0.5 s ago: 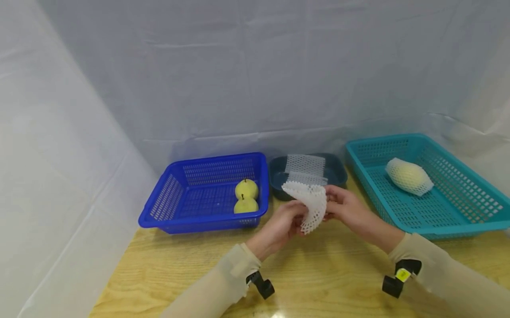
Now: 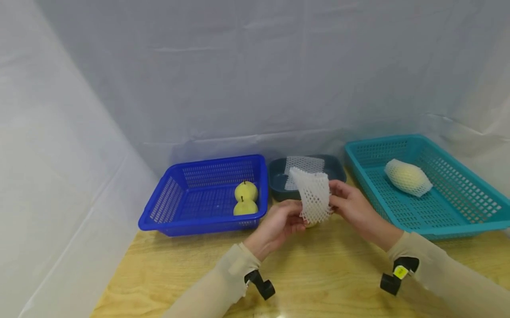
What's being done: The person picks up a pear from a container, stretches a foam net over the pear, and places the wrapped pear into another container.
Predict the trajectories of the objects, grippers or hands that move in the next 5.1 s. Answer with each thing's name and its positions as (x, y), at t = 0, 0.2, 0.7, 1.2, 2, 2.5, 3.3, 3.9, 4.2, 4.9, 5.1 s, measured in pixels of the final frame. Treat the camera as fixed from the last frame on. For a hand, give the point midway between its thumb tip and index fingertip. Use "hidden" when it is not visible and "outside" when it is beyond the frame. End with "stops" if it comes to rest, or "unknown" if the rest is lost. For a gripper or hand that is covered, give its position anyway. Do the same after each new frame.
white foam net: (313, 195) (313, 191) (308, 187) (307, 191) (305, 198) (305, 202) (308, 206) stops
left hand: (295, 204) (289, 198) (289, 196) (288, 201) (288, 206) (285, 209) (288, 215) (289, 209) (296, 209) (298, 215) (298, 217)
right hand: (314, 191) (315, 190) (311, 189) (308, 192) (307, 197) (310, 201) (313, 208) (314, 209) (314, 210) (312, 207) (308, 208)

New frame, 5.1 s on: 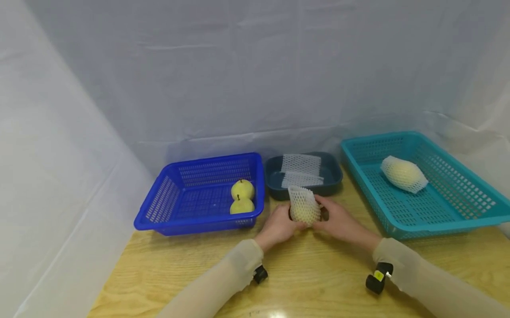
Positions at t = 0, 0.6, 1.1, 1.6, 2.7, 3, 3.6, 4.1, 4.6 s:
yellow pear: (305, 212) (304, 211) (303, 210) (305, 207) (306, 203) (305, 202) (302, 198) stops
left hand: (295, 215) (294, 221) (295, 212) (295, 208) (299, 210) (300, 208) (295, 198) stops
right hand: (305, 206) (302, 209) (301, 208) (304, 205) (303, 203) (303, 205) (305, 199) (305, 200) (306, 194)

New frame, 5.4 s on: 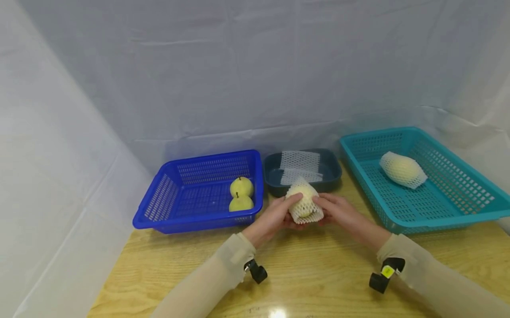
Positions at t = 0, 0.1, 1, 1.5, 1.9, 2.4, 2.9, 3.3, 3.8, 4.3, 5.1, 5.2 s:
right hand: (304, 195) (304, 196) (301, 200) (303, 196) (302, 195) (302, 196) (299, 197) (299, 200) (302, 200) (301, 202) (298, 206) (298, 206)

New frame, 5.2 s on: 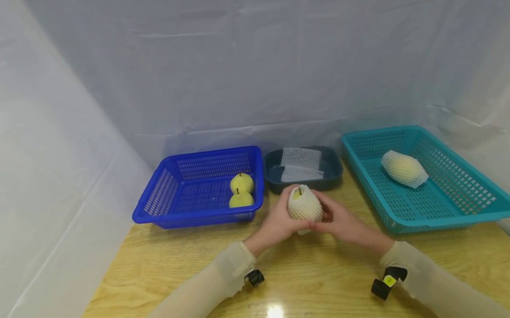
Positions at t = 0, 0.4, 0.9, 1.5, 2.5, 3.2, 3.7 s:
white foam net: (305, 208) (305, 206) (305, 208) (305, 207) (314, 204) (347, 169) (372, 144)
yellow pear: (305, 208) (305, 206) (305, 208) (305, 208) (314, 205) (348, 171) (372, 145)
left hand: (299, 200) (301, 202) (304, 207) (306, 203) (310, 197) (303, 191) (300, 197)
right hand: (299, 204) (299, 203) (298, 205) (297, 206) (304, 204) (335, 164) (358, 144)

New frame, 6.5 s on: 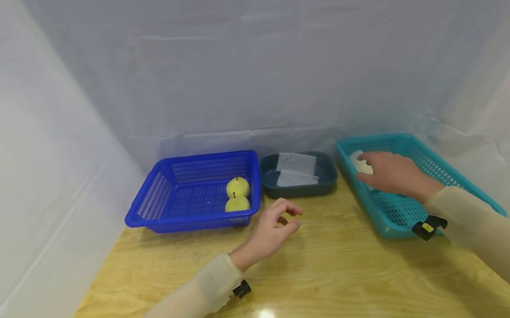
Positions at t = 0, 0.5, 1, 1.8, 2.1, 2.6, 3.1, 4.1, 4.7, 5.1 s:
left hand: (294, 215) (292, 217) (293, 221) (279, 214) (258, 201) (235, 180) (233, 190) (234, 173) (235, 175) (236, 183)
right hand: (346, 167) (328, 186) (310, 214) (305, 224) (307, 227) (307, 230) (310, 232) (320, 236) (322, 239) (321, 242)

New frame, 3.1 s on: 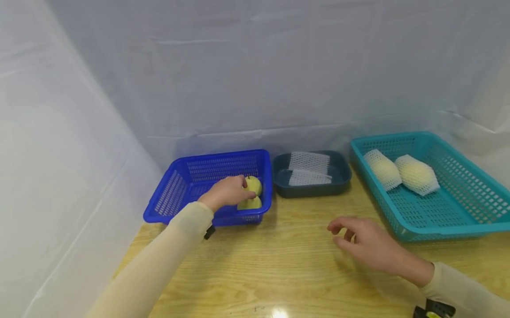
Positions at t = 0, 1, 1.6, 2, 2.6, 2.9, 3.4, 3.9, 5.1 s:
yellow pear: (252, 186) (252, 186) (252, 186) (252, 187) (252, 187) (252, 187) (249, 180) (250, 171) (310, 202)
left hand: (245, 189) (245, 172) (247, 174) (247, 181) (249, 183) (249, 183) (248, 176) (249, 168) (303, 201)
right hand: (322, 232) (332, 236) (334, 239) (333, 243) (334, 244) (334, 244) stops

